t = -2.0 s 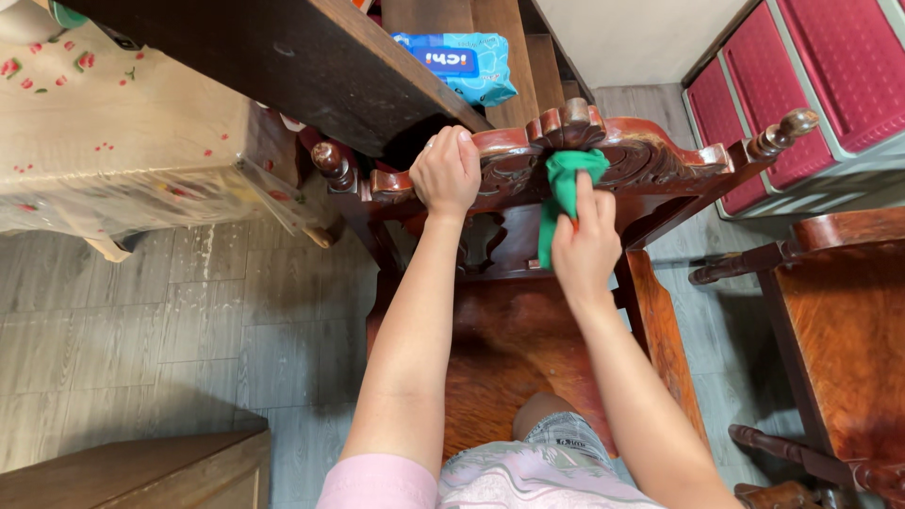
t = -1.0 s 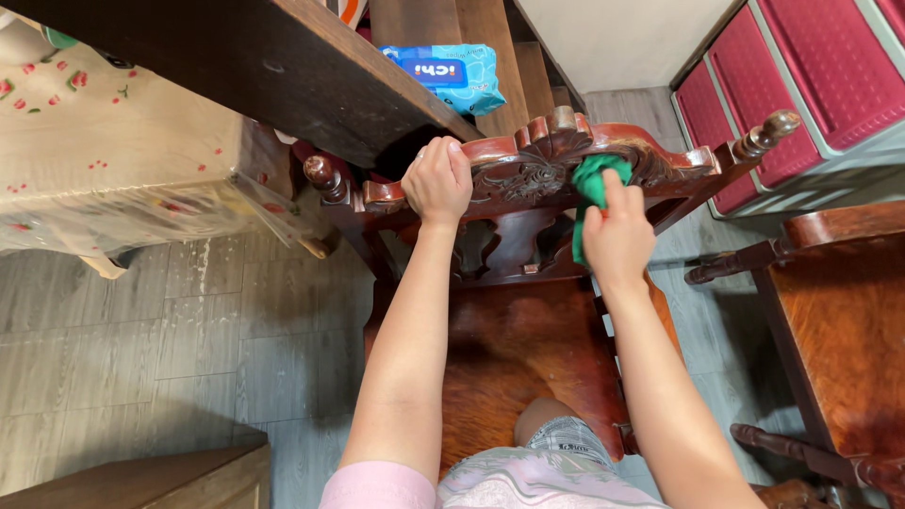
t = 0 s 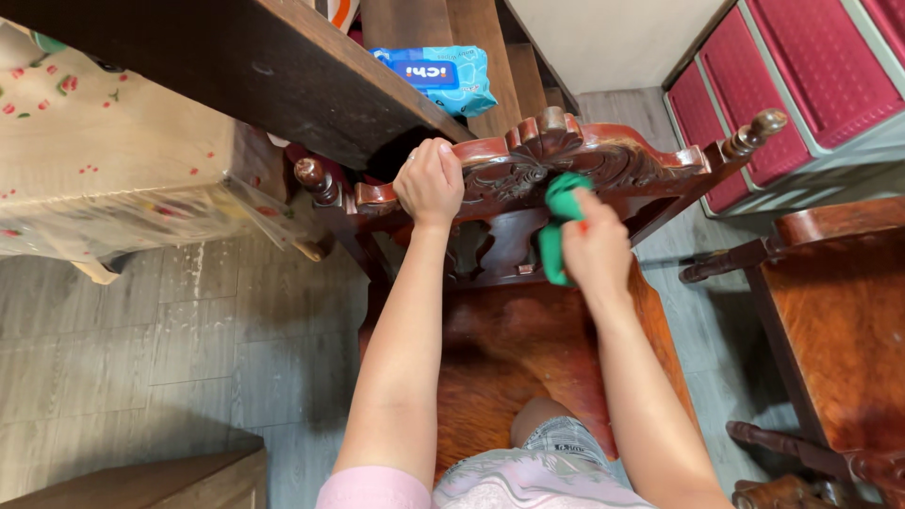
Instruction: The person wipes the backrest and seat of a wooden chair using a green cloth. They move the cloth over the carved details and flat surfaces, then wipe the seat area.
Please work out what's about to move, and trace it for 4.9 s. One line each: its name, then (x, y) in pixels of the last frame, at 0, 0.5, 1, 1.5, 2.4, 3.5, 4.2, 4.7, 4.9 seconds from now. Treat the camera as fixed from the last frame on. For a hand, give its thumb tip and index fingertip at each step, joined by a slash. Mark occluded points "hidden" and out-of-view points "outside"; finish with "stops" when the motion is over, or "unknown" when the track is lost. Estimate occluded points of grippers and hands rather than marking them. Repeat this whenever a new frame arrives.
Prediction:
green and orange cloth: (563, 209) (571, 202) (549, 230) (558, 218) (579, 213) (551, 227) (552, 228) (461, 219) (525, 218)
right hand: (576, 221)/(582, 185) (582, 204)/(589, 169) (557, 234)/(558, 197) (572, 227)/(575, 206) (585, 230)/(586, 199) (560, 246)/(559, 214) (558, 237)/(573, 206) (464, 250)/(448, 217) (529, 253)/(520, 217)

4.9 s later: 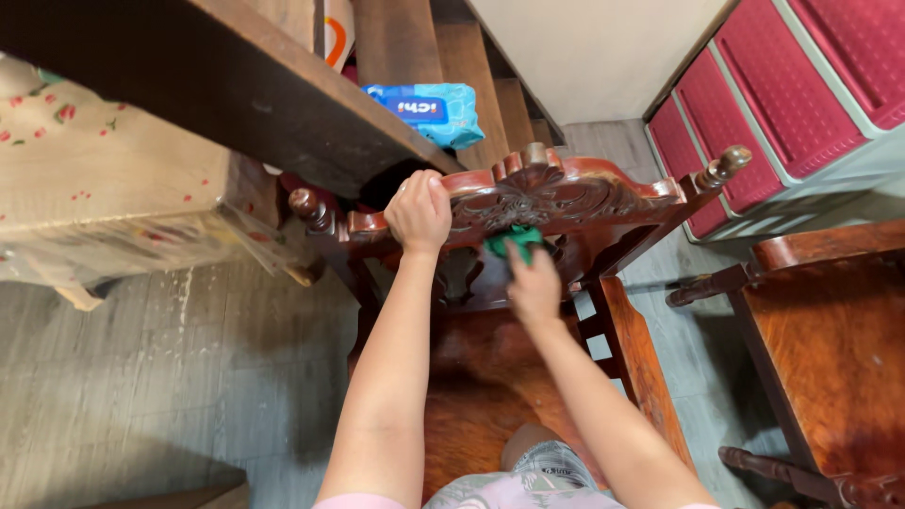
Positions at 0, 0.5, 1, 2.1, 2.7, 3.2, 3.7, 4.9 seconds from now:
green and orange cloth: (515, 242) (482, 225) (582, 149) (576, 151) (568, 153) (579, 163) (565, 145) (516, 300)
left hand: (433, 176)/(438, 182) (430, 177)/(436, 183) (430, 178)/(436, 182) (433, 180)/(440, 185) (433, 180)/(440, 186) (434, 179)/(440, 185) (435, 179)/(442, 185) (482, 274)/(532, 268)
right hand: (519, 275)/(510, 241) (512, 260)/(496, 228) (607, 175)/(595, 148) (576, 185)/(575, 152) (573, 183)/(572, 161) (585, 190)/(579, 159) (566, 179)/(572, 148) (545, 281)/(539, 268)

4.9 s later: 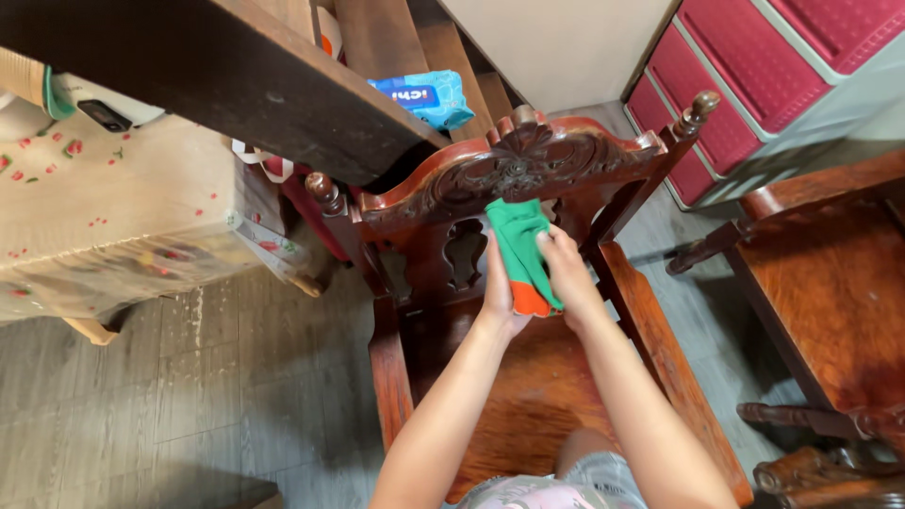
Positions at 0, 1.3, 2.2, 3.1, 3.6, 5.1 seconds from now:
green and orange cloth: (525, 256) (472, 154) (451, 160) (404, 191) (459, 161) (476, 160)
left hand: (490, 233)/(536, 222) (508, 114)/(493, 120) (481, 126)/(467, 131) (408, 164)/(408, 167) (481, 123)/(473, 138) (502, 168)/(476, 134)
right hand: (550, 234)/(542, 224) (552, 96)/(546, 110) (554, 99)/(552, 118) (555, 100)/(555, 118) (560, 101)/(559, 118) (560, 110)/(560, 122)

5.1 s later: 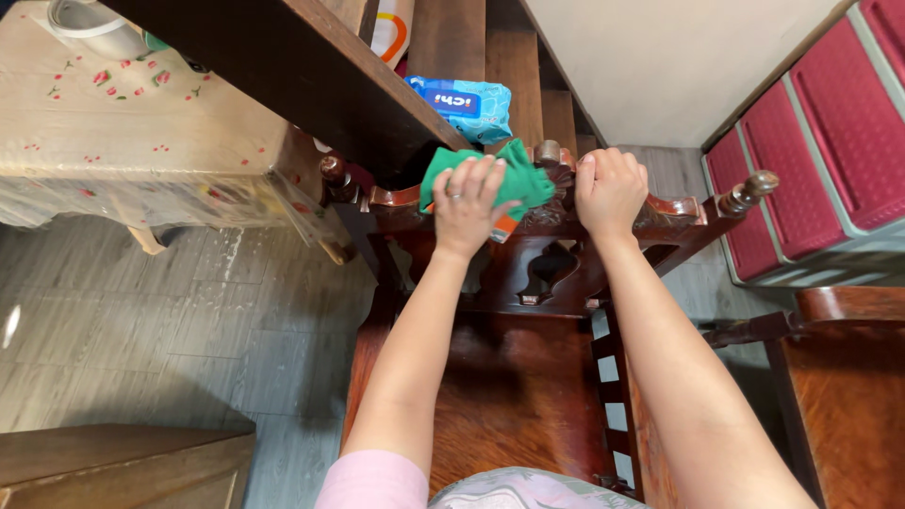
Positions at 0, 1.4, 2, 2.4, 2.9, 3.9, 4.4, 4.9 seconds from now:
green and orange cloth: (491, 182) (604, 172) (647, 189) (595, 167) (638, 214) (596, 186) (586, 214) (606, 201)
left hand: (516, 197)/(495, 158) (540, 202)/(529, 175) (569, 142)/(554, 146) (563, 144)/(552, 144) (562, 146)/(551, 144) (560, 145)/(555, 134) stops
right hand: (588, 155)/(587, 166) (589, 155)/(595, 120) (654, 183)/(653, 178) (577, 175)/(595, 149) (643, 201)/(658, 189) (574, 214)/(584, 192) (591, 218)/(601, 197) (610, 197)/(621, 194)

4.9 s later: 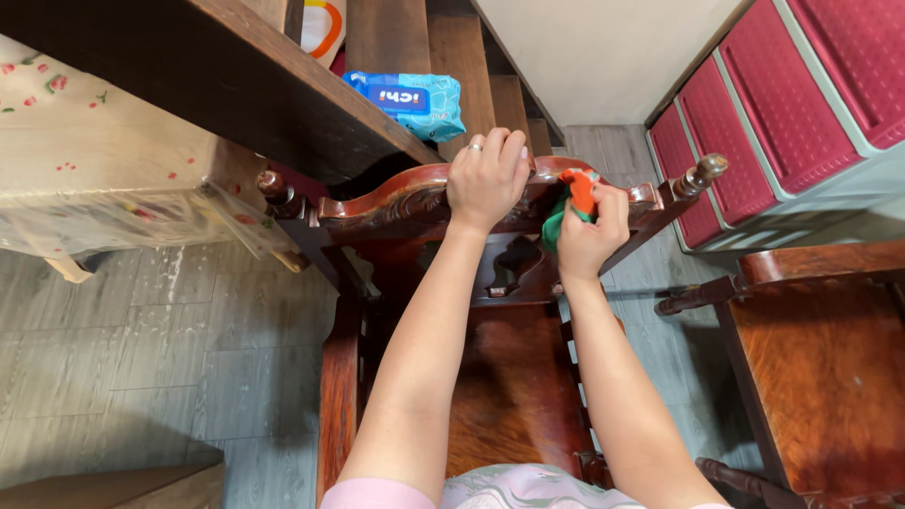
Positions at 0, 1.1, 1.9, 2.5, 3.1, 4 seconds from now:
green and orange cloth: (573, 202) (562, 237) (512, 220) (496, 226) (557, 222) (495, 208)
left hand: (523, 150)/(518, 140) (523, 151)/(516, 146) (417, 155)/(420, 170) stops
right hand: (576, 198)/(587, 195) (563, 219)/(575, 207) (516, 219)/(513, 200) (496, 244)/(478, 213) (546, 221)/(566, 212) (453, 245)/(459, 206)

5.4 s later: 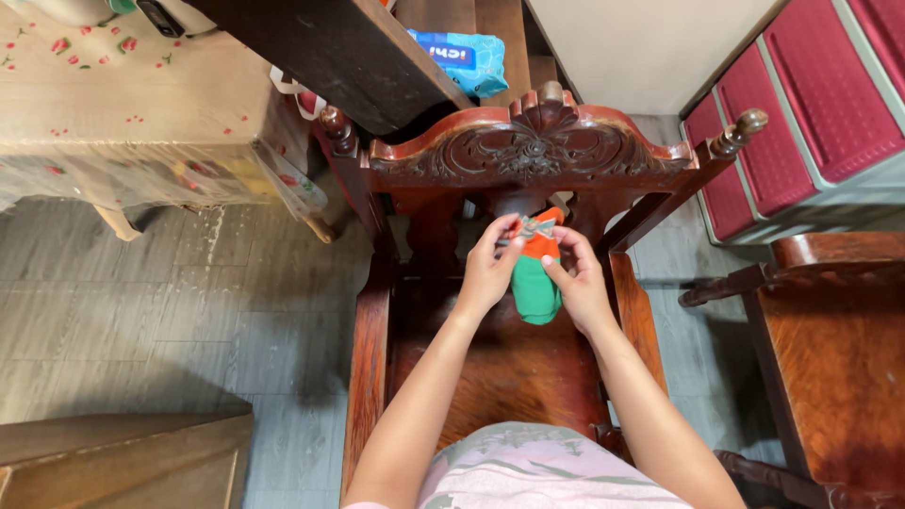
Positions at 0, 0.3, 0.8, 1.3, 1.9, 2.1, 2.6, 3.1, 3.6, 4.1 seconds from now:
green and orange cloth: (534, 264) (544, 261) (550, 298) (538, 284) (525, 240) (516, 169) (487, 173) (466, 173) (509, 174) (482, 175)
left hand: (522, 242)/(517, 220) (536, 254)/(541, 239) (543, 279)/(551, 272) (532, 258)/(535, 246) (538, 257)/(512, 219) (520, 197)/(497, 154) (492, 179)/(521, 155) (478, 185)/(493, 170) (510, 189)/(542, 173) (514, 168)/(474, 160)
right hand: (542, 260)/(550, 231) (556, 265)/(585, 222) (573, 302)/(572, 292) (558, 283)/(554, 255) (549, 230)/(533, 215) (610, 124)/(615, 107) (591, 98)/(595, 107) (593, 100)/(600, 109) stops

